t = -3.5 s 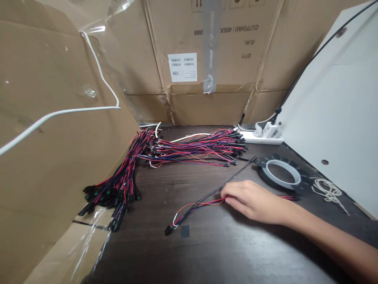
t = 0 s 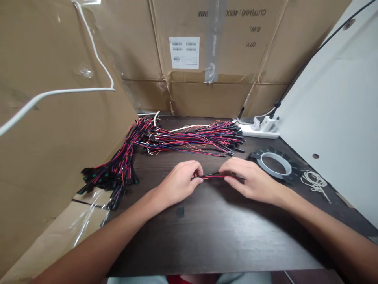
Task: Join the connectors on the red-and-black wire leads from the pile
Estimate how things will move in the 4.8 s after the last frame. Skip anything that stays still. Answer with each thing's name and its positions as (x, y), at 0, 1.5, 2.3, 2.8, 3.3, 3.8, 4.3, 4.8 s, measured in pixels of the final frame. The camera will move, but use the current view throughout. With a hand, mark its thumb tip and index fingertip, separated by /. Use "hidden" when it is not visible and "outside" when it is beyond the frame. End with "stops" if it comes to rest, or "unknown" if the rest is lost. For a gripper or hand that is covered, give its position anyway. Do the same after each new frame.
red-and-black wire harness: (214, 177) (205, 176) (204, 169) (212, 171) (212, 175) (211, 175) (210, 178) (210, 180)
left hand: (200, 178)/(200, 179) (183, 168)/(186, 171) (189, 172)/(189, 172) (220, 178)/(219, 180) (217, 177)/(218, 182) (219, 177)/(220, 184) (217, 181)/(221, 187) (217, 183)/(220, 189)
right hand: (227, 177)/(220, 176) (233, 184)/(232, 185) (230, 172)/(230, 175) (227, 177)/(226, 180) (227, 177)/(225, 182) (225, 177)/(223, 183) (222, 182)/(220, 188) (223, 184)/(220, 190)

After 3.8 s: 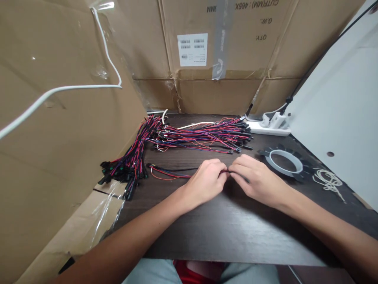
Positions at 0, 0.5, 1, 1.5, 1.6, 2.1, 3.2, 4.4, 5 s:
red-and-black wire harness: (219, 170) (218, 173) (218, 175) (218, 176) (218, 176) (219, 177) (220, 171) (220, 173) (223, 178)
left hand: (227, 172)/(227, 179) (224, 176)/(228, 182) (224, 179)/(227, 184) (224, 178)/(227, 183) (224, 179)/(226, 184) (224, 178)/(228, 183) (212, 172)/(215, 177) (208, 174)/(216, 177) (217, 178)/(219, 182)
right hand: (232, 173)/(230, 178) (230, 177)/(227, 183) (230, 179)/(227, 185) (229, 178)/(227, 183) (229, 178)/(226, 183) (229, 177)/(229, 183) (233, 173)/(233, 177) (232, 177)/(234, 181) (230, 182)/(231, 184)

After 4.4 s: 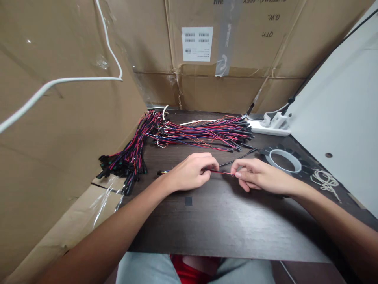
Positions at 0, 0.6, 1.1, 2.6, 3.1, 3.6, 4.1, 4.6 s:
red-and-black wire harness: (220, 171) (222, 175) (222, 176) (206, 160) (201, 160) (201, 160) (204, 161) (206, 166)
left hand: (209, 171)/(217, 174) (218, 175)/(220, 179) (218, 177)/(221, 181) (180, 165)/(184, 169) unknown
right hand: (233, 174)/(234, 178) (230, 179)/(232, 182) (229, 177)/(231, 182) (240, 157)/(235, 160) unknown

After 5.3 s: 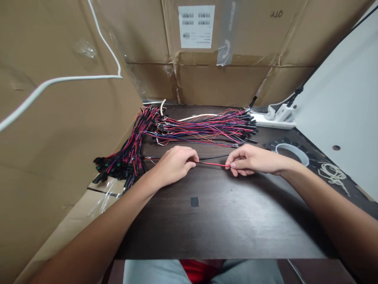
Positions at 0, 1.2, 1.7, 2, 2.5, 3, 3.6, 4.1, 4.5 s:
red-and-black wire harness: (208, 163) (213, 165) (213, 167) (213, 171) (216, 175) (217, 171) (218, 169) (217, 170) (214, 171)
left hand: (193, 163)/(196, 165) (210, 165)/(213, 170) (210, 167)/(214, 170) (208, 172)/(212, 176) (212, 179)/(209, 179) (211, 178)/(208, 177) (212, 177)/(209, 177) (209, 173)/(211, 178) (208, 175)/(211, 177)
right hand: (229, 169)/(229, 172) (222, 166)/(222, 171) (218, 169)/(218, 173) (220, 174)/(221, 178) (230, 178)/(234, 181) (241, 173)/(245, 173) (250, 168)/(252, 167) (230, 172)/(230, 175) (220, 173)/(222, 177)

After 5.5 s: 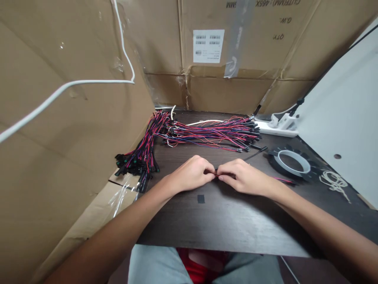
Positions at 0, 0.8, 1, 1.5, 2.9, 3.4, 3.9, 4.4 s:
small piece of black tape: hidden hidden hidden (269, 150) (276, 152) (235, 153) (214, 166) (212, 166)
left hand: (213, 175)/(216, 181) (215, 172)/(218, 177) (214, 172)/(214, 178) (212, 169)/(211, 177) (212, 169)/(211, 176) (211, 169)/(212, 176) (209, 168)/(210, 175) (208, 168)/(210, 177)
right hand: (219, 176)/(220, 183) (218, 172)/(217, 177) (219, 172)/(217, 178) (279, 150)/(268, 150) (275, 156)/(280, 151) (240, 155)/(242, 154) (217, 167)/(216, 169) (215, 168)/(214, 169)

